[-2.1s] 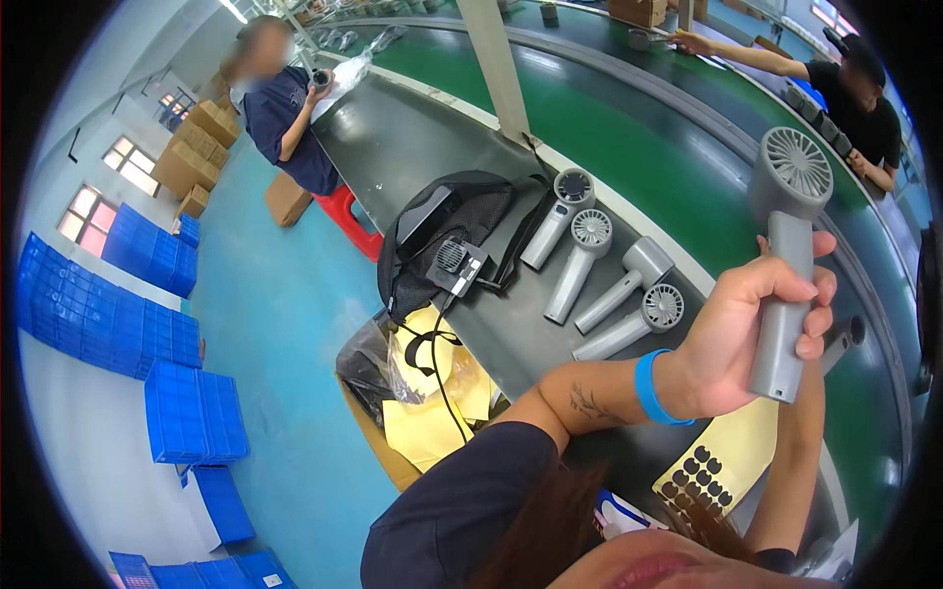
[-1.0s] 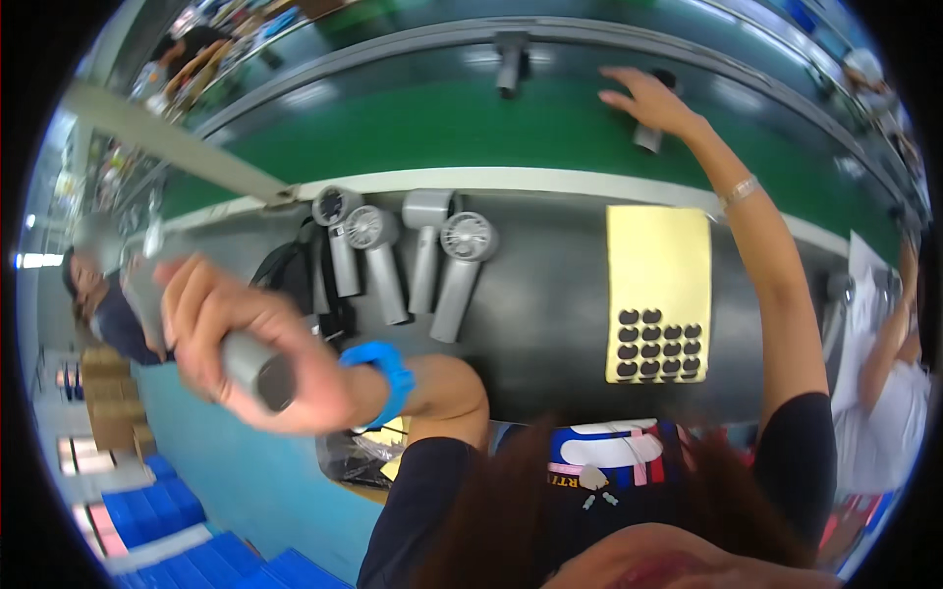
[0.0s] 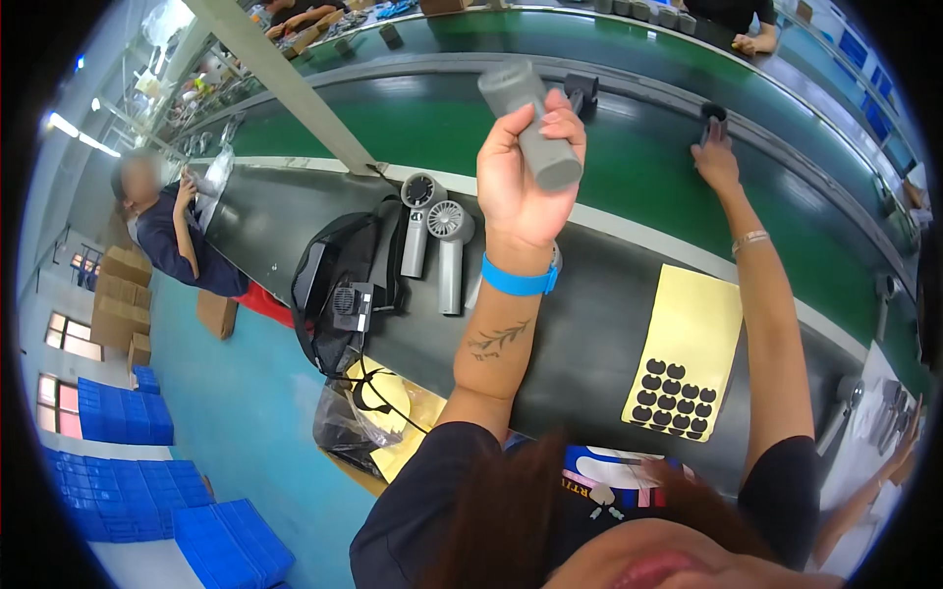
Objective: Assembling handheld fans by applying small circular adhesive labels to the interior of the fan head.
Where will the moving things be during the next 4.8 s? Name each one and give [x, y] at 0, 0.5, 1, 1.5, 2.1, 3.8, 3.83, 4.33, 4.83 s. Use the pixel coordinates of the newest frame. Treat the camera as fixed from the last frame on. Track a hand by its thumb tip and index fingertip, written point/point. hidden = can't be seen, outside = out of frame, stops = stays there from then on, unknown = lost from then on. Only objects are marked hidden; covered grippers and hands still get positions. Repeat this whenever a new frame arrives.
gray handheld fan: [528, 122] [582, 145] [649, 238] [605, 305] [667, 291] [690, 368] [691, 366] [701, 376] [702, 372]
black oval sticker: hidden hidden hidden hidden hidden [773, 377] [763, 394] [707, 423] [707, 417]
left hand: [524, 112]/[550, 89] [589, 137]/[609, 122] [653, 254]/[683, 225] [612, 311]/[621, 296] [681, 309]/[681, 287] [666, 397]/[695, 380] [667, 398]/[696, 380] [685, 423]/[714, 395] [689, 418]/[713, 390]
right hand: [694, 143]/[719, 119] [740, 224]/[760, 186] [779, 374]/[793, 350] [669, 427]/[680, 399] [679, 372]/[686, 366] [768, 376]/[773, 369] [764, 396]/[768, 390] [722, 427]/[757, 399] [721, 423]/[757, 396]

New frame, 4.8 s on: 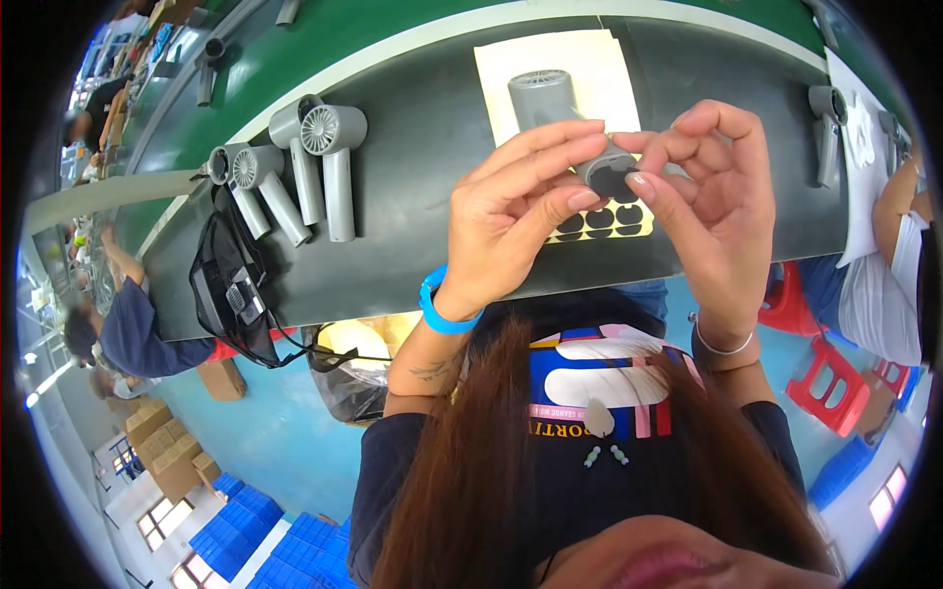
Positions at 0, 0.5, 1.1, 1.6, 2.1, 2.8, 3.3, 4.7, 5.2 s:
gray handheld fan: [564, 124] [563, 119] [562, 113] [554, 118] [567, 125] [517, 115] [408, 27] outside outside
black oval sticker: [610, 181] [605, 181] [601, 183] [598, 189] [612, 192] [546, 148] [503, 158] hidden hidden
black oval sticker: hidden hidden hidden hidden hidden hidden hidden [647, 178] [712, 165]
right hand: [641, 181]/[676, 116] [635, 178]/[671, 117] [632, 183]/[666, 119] [629, 190]/[660, 124] [650, 190]/[687, 128] [566, 150]/[524, 105] [492, 124]/[445, 92] [649, 180]/[652, 173] [731, 167]/[742, 159]

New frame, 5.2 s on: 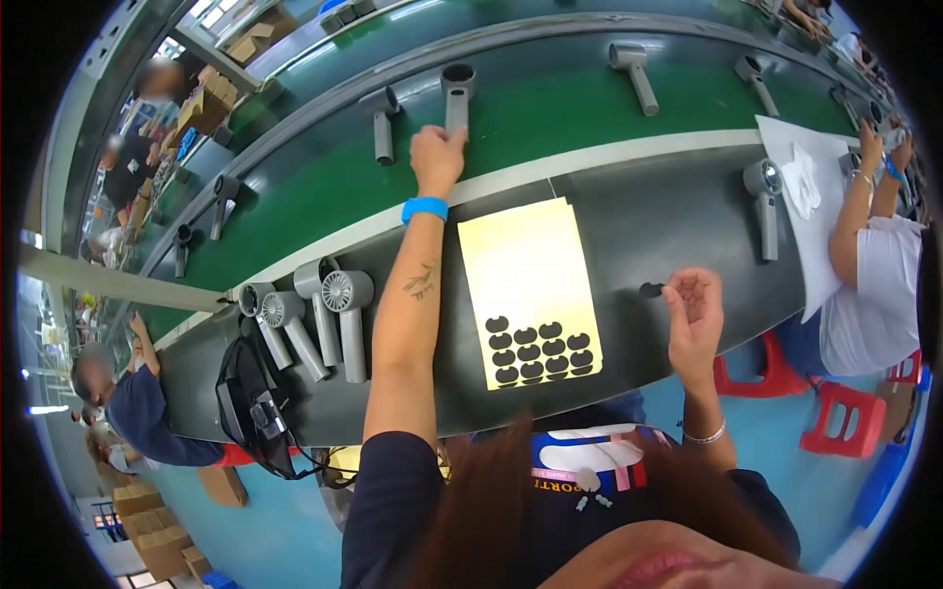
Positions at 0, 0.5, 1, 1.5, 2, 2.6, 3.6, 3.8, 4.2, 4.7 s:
gray handheld fan: [457, 100] [500, 286] [503, 312] [501, 311] [500, 313] [501, 312] [508, 323] [500, 325] [471, 312] [403, 106]
black oval sticker: [650, 290] [618, 328] [544, 337] [548, 337] [548, 340] [546, 338] [553, 345] [548, 346] [483, 304] [433, 140]
left hand: [460, 130]/[440, 136] [512, 299]/[480, 256] [537, 352]/[508, 298] [531, 351]/[513, 304] [528, 349]/[512, 304] unknown
right hand: [666, 287]/[675, 276] [636, 325]/[668, 287] [571, 333]/[598, 297] [574, 331]/[604, 293] [574, 331]/[603, 293] [572, 330]/[597, 292] [576, 337]/[596, 301] [575, 329]/[584, 294] [517, 303]/[498, 275] [525, 182]/[507, 144]

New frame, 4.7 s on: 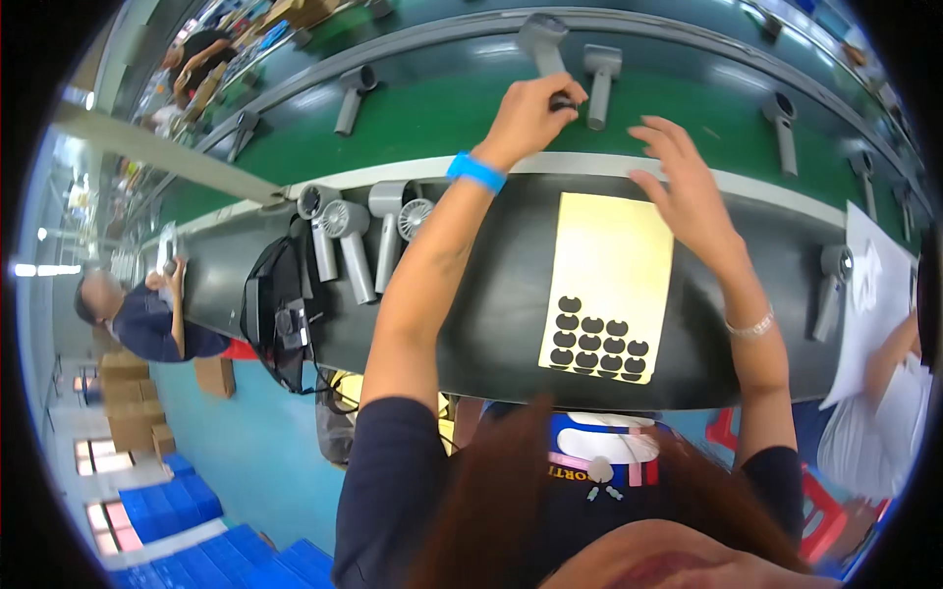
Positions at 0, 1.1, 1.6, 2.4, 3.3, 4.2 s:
gray handheld fan: [550, 59] [390, 118] stops
gray handheld fan: [601, 84] [601, 84] [547, 83] [641, 297] [658, 299] [659, 298]
black oval sticker: [617, 328] [617, 328] [631, 330] [654, 333] [665, 332] [666, 333]
left hand: [573, 115]/[578, 102] [610, 351]/[632, 261] [538, 114]/[512, 93] [629, 297]/[631, 258] [635, 333]/[657, 283] [637, 324]/[658, 291]
right hand: [643, 178]/[640, 135] [648, 318]/[653, 312] [646, 319]/[656, 297] [665, 325]/[669, 323] [678, 326]/[705, 304] [675, 327]/[703, 313]

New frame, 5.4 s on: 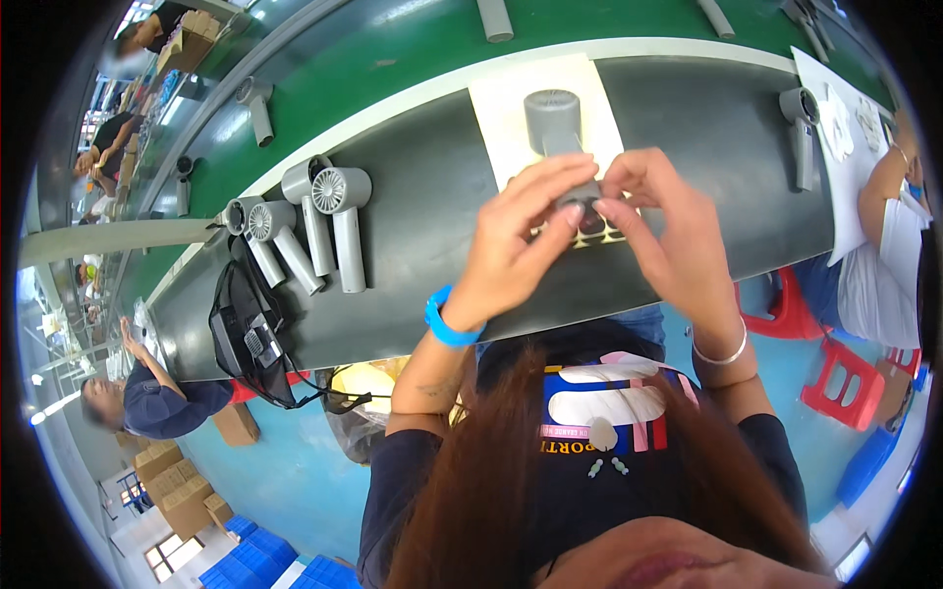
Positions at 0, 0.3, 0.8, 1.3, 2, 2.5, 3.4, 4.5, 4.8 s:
gray handheld fan: [561, 141] [416, 47] [400, 18] [350, 42] [228, 133] stops
gray handheld fan: [495, 18] [495, 18] [495, 18] outside [540, 151] [546, 154] [553, 153] [541, 157] [466, 73]
black oval sticker: [579, 196] [418, 50] hidden hidden hidden hidden hidden hidden hidden
black oval sticker: [512, 221] [512, 221] [525, 186] [532, 178] [584, 199] [585, 203] [587, 201] [564, 205] [471, 102]
left hand: [568, 206]/[581, 168] [437, 48]/[428, 36] [428, 31]/[416, 10] outside [557, 207]/[573, 157] [579, 229]/[579, 161] [573, 221]/[581, 166] [559, 217]/[561, 171] [494, 105]/[472, 79]
right hand: [613, 200]/[619, 171] [605, 180]/[598, 163] [539, 185]/[539, 175] [548, 175]/[550, 168] [614, 196]/[632, 157] [616, 199]/[633, 156] [615, 197]/[633, 159] [632, 160]/[645, 126] [587, 224]/[590, 168]

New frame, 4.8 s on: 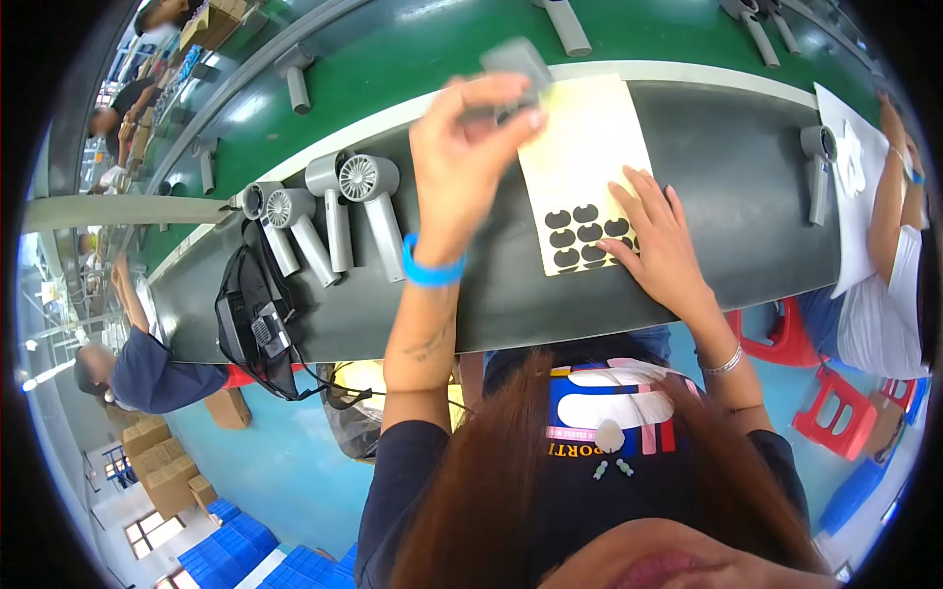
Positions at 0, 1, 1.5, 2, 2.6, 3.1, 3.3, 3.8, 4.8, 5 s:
gray handheld fan: [514, 82] [449, 16] stops
gray handheld fan: [564, 24] [564, 24] [564, 24] [553, 59] [621, 196] stops
black oval sticker: [616, 227] [650, 213] [729, 202] [718, 214] [649, 241] stops
left hand: [537, 117]/[517, 89] [615, 245]/[621, 173] [527, 65]/[482, 58] [565, 78]/[547, 33] [620, 247]/[638, 197] [633, 271]/[643, 204] [632, 265]/[644, 206] stops
right hand: [608, 241]/[616, 187] [662, 212]/[667, 202] [741, 206]/[747, 199] [732, 222]/[749, 207] [674, 241]/[700, 215] stops

